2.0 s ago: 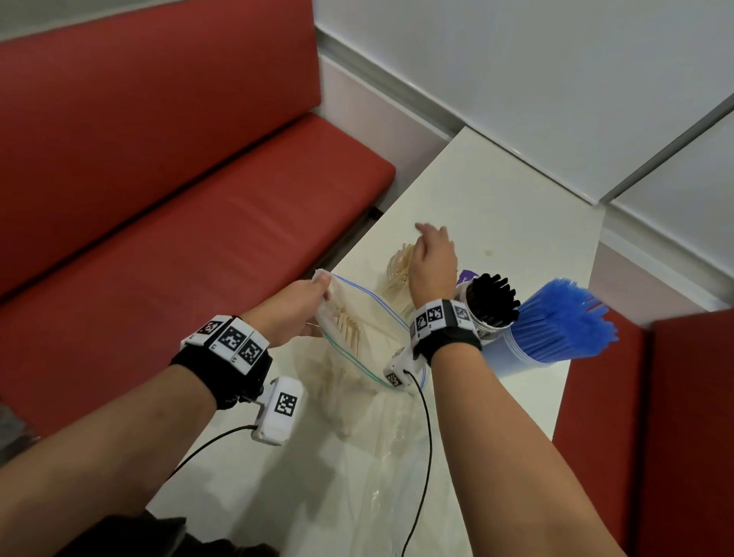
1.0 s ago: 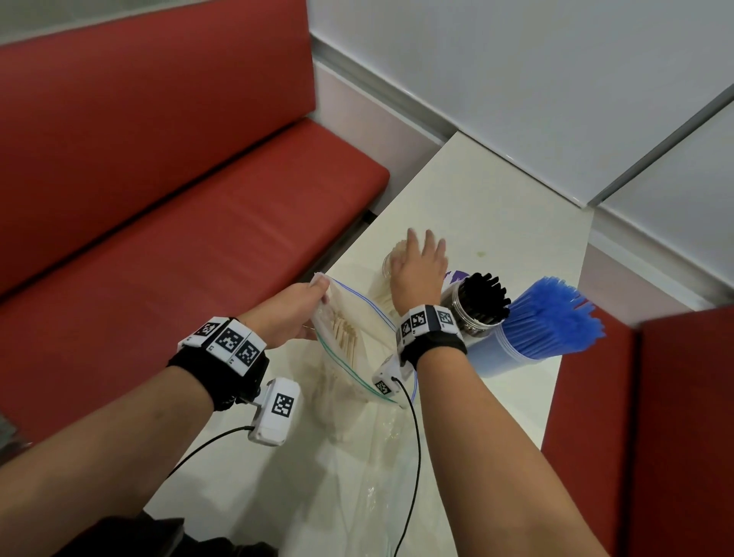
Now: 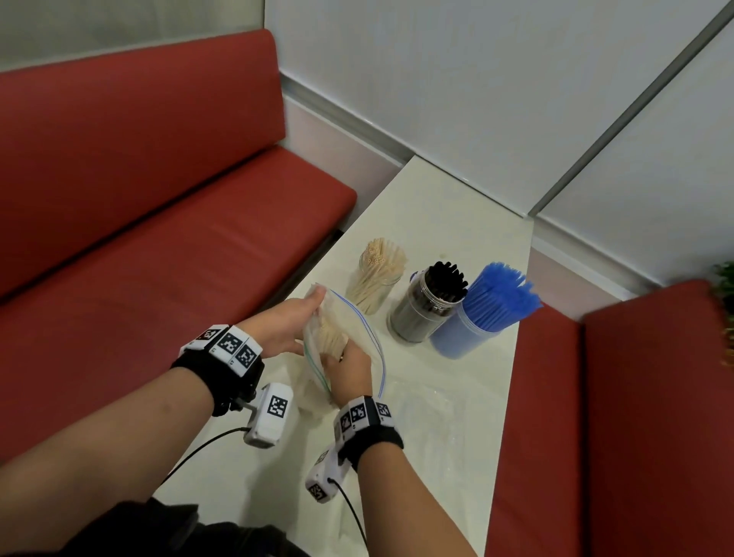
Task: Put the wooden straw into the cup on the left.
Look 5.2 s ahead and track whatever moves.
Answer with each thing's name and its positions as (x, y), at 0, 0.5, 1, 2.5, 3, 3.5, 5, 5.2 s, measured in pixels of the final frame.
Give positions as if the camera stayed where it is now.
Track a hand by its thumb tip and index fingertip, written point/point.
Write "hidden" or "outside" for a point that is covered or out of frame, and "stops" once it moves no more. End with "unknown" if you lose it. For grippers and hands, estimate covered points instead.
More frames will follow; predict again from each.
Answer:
clear zip bag: (342, 350) (350, 342) (353, 348) (346, 326) (346, 329) (345, 328) (357, 345) (357, 342)
bunch of wooden straws: (333, 341) (349, 321) (403, 252) (391, 249) hidden hidden hidden hidden
left hand: (324, 285)/(340, 317) (321, 278)/(336, 311) (321, 282)/(328, 315) (309, 271)/(321, 301) (312, 274)/(325, 304) (313, 271)/(324, 302) (342, 312)/(342, 312) (343, 308)/(343, 310)
right hand: (322, 355)/(330, 339) (343, 331)/(339, 325) (404, 231)/(397, 227) (399, 225)/(402, 219) (364, 252)/(388, 235) (362, 257)/(379, 235) (353, 344)/(359, 334) (352, 342)/(354, 334)

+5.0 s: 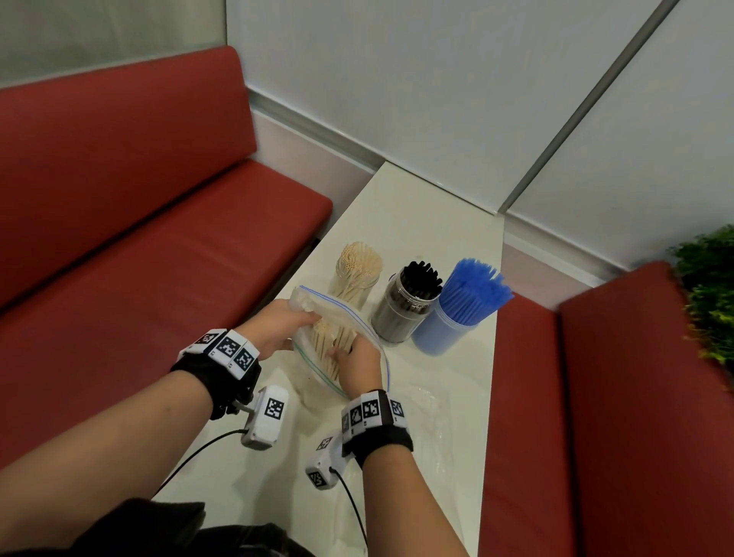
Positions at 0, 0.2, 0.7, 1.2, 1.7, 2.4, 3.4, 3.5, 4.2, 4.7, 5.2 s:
clear zip bag: (337, 348) (337, 345) (333, 346) (338, 351) (333, 346) (330, 339) (333, 369) (333, 377) (346, 376) (327, 385) (309, 389)
bunch of wooden straws: (336, 345) (335, 342) (336, 350) (416, 200) (368, 267) hidden hidden hidden hidden hidden hidden
left hand: (319, 317)/(320, 317) (320, 313)/(321, 315) (317, 307)/(318, 310) (306, 310)/(314, 312) (301, 305)/(306, 309) (301, 300)/(311, 303) (298, 334)/(317, 321) (301, 339)/(322, 325) (304, 340)/(330, 335) (299, 346)/(290, 352) (282, 399)/(288, 386)
right hand: (334, 348)/(339, 337) (332, 346)/(334, 338) (334, 359)/(325, 363) (422, 186)/(417, 188) (373, 245)/(370, 247) (351, 232)/(356, 216) (318, 409)/(329, 397) (333, 410)/(335, 410) (328, 370)/(335, 350) (345, 416)/(339, 391) (311, 417)/(315, 402)

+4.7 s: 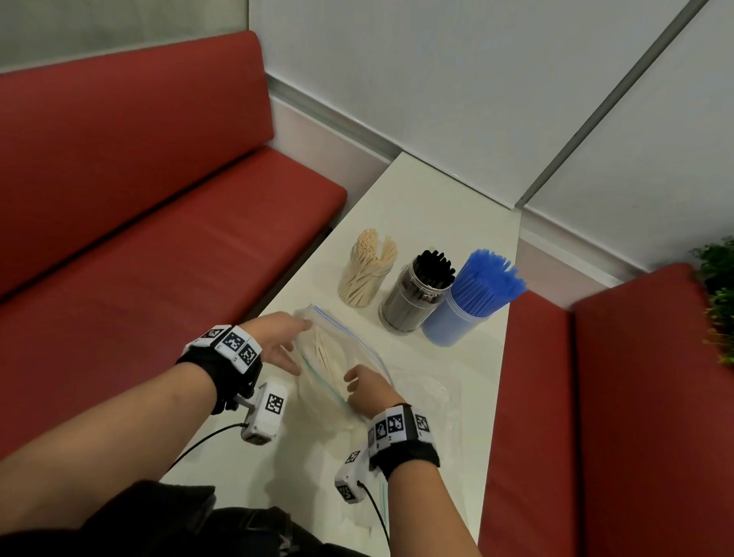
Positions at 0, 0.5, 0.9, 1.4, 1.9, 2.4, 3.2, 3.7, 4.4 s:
clear zip bag: (336, 368) (319, 370) (326, 358) (318, 359) (326, 363) (327, 355) (315, 349) (322, 355) (323, 348)
bunch of wooden straws: hidden hidden hidden (311, 350) (325, 349) (322, 343) (318, 336) (344, 314) (392, 242)
left hand: (310, 327)/(302, 333) (292, 379)/(298, 366) (304, 360)/(317, 353) (311, 325)/(308, 331) (303, 326)/(302, 335) (301, 320)/(302, 332) (299, 312)/(304, 319) (301, 316)/(306, 323) (306, 313)/(307, 319)
right hand: (353, 398)/(347, 375) (320, 397)/(324, 384) (302, 365)/(307, 352) (302, 347)/(310, 329) (321, 357)/(336, 337) (312, 357)/(326, 333) (312, 312)/(306, 315) (342, 305)/(336, 306) (407, 223)/(403, 221)

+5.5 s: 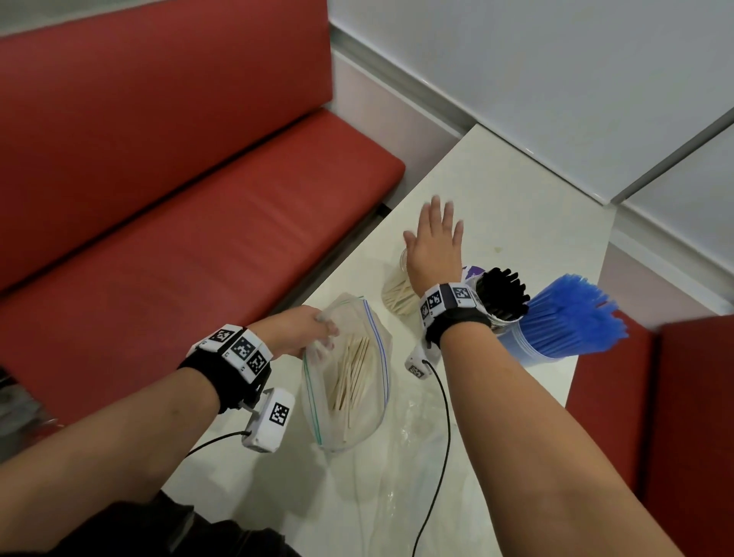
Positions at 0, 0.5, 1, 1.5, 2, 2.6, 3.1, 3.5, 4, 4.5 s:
clear zip bag: (347, 374) (342, 380) (349, 407) (351, 427) (363, 431) (365, 461) (359, 468) (381, 521) stops
bunch of wooden straws: hidden hidden hidden hidden hidden (355, 421) (363, 431) (403, 415) (410, 354) (464, 357)
left hand: (334, 330)/(337, 337) (342, 348)/(342, 354) (354, 373)/(337, 364) (348, 393)/(353, 370) (390, 412)/(379, 437) (387, 354)/(376, 388) (367, 335)/(360, 383) (426, 443)/(419, 426) (455, 348)/(417, 389) (471, 396)/(437, 418)
right hand: (411, 232)/(430, 204) (343, 335)/(330, 347) (330, 410)/(340, 412) (329, 440)/(344, 409) (345, 405)/(345, 394) (333, 469)/(333, 466) (338, 464)/(337, 472) (363, 433)/(362, 435) (387, 413)/(379, 400) (532, 368)/(448, 331)

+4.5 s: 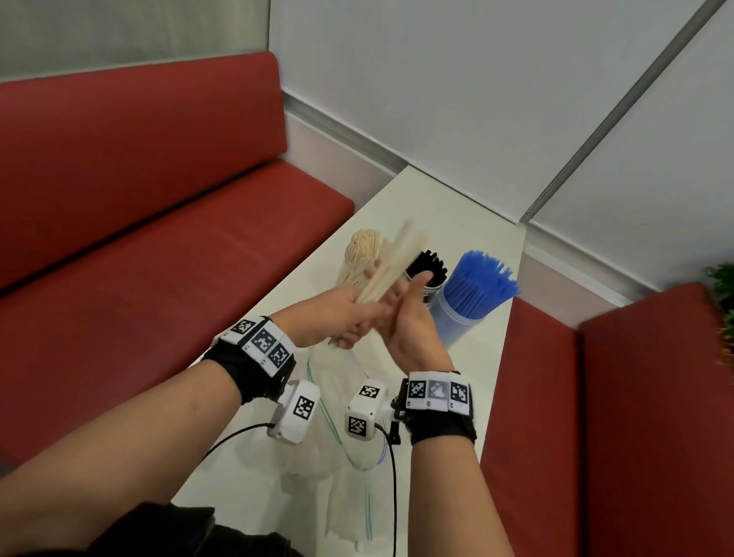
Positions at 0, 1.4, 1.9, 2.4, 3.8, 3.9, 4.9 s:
clear zip bag: (338, 411) (332, 410) (326, 405) (316, 402) (327, 394) stops
bunch of wooden straws: (382, 277) (387, 242) (370, 242) hidden hidden hidden hidden
left hand: (391, 310)/(365, 324) (326, 410)/(331, 411) (316, 415)/(321, 408) (323, 408)/(331, 403) (311, 401)/(320, 388) (305, 393)/(311, 391) (307, 392)/(301, 401)
right hand: (425, 271)/(371, 265) (387, 229)/(389, 234) (386, 241)/(380, 245) (346, 233)/(358, 200) (338, 419)/(332, 390) (330, 420)/(337, 399) (363, 396)/(349, 386)

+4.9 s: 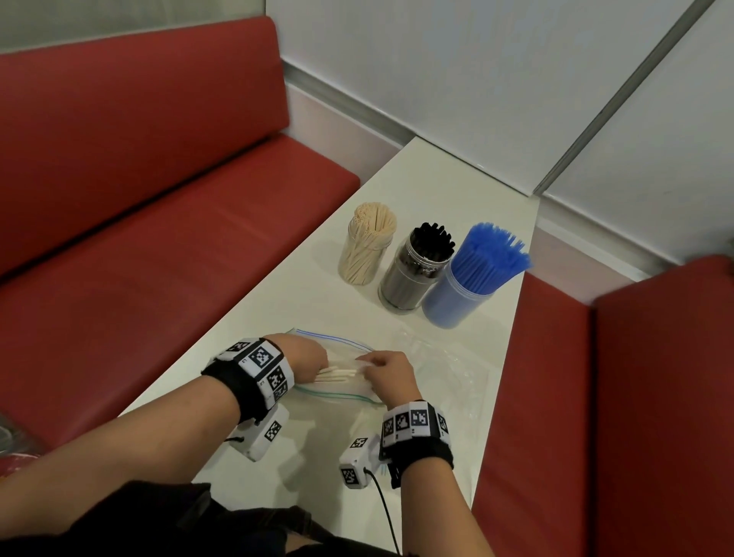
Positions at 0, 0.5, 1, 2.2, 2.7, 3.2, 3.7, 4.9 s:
clear zip bag: (333, 368) (332, 383) (335, 377) (335, 377) (335, 377) (335, 377) (331, 368) (352, 361)
bunch of wooden straws: (333, 374) (347, 302) (361, 274) (422, 200) (388, 219) (366, 220) hidden hidden
left hand: (311, 369)/(305, 378) (360, 285)/(365, 285) (392, 270)/(365, 300) (370, 267)/(386, 297) (337, 365)/(332, 366) (330, 380)/(328, 367) (330, 371)/(330, 367) (435, 243)/(402, 262)
right hand: (368, 373)/(353, 363) (370, 366)/(350, 356) (392, 281)/(345, 303) (420, 195)/(416, 197) (378, 213)/(385, 217) (365, 229)/(374, 207) (359, 230)/(365, 201) (342, 312)/(346, 311)

